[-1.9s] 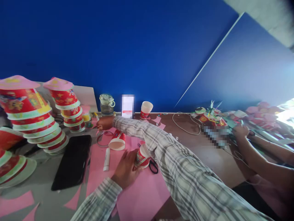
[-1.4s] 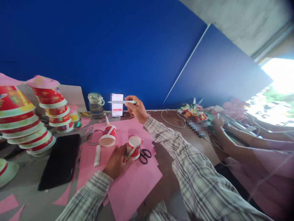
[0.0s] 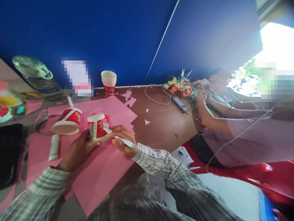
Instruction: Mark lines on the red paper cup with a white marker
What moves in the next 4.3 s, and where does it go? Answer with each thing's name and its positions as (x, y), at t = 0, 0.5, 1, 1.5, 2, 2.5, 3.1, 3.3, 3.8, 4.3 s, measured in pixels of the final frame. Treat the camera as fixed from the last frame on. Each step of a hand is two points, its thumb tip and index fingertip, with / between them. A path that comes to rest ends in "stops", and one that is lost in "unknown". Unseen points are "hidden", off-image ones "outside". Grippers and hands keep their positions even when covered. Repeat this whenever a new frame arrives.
right hand: (114, 139)/(108, 136) (114, 140)/(107, 139) (115, 139)/(107, 137) (115, 137)/(109, 136) (116, 137)/(109, 137) (117, 134)/(111, 135) stops

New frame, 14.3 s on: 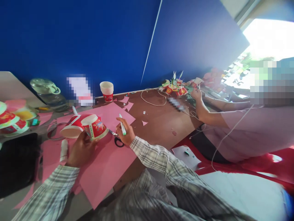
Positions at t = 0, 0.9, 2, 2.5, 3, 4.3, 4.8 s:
white marker with green end: (122, 125) (117, 119) (117, 127) (123, 117) (117, 122) (120, 119) (121, 120)
right hand: (118, 128)/(117, 119) (112, 124)/(111, 114) (113, 133)/(106, 125) (117, 120)/(117, 113) (113, 124)/(109, 118) (115, 126)/(113, 116) (113, 123)/(115, 116)

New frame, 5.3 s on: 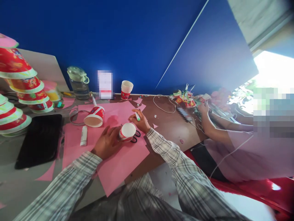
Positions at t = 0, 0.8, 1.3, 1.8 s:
white marker with green end: (137, 115) (133, 116) (129, 116) (128, 117)
left hand: (124, 142)/(123, 128) (113, 132)/(115, 124) unknown
right hand: (131, 119)/(131, 111) (129, 120)/(128, 112) (127, 124)/(125, 111) (125, 125)/(124, 113)

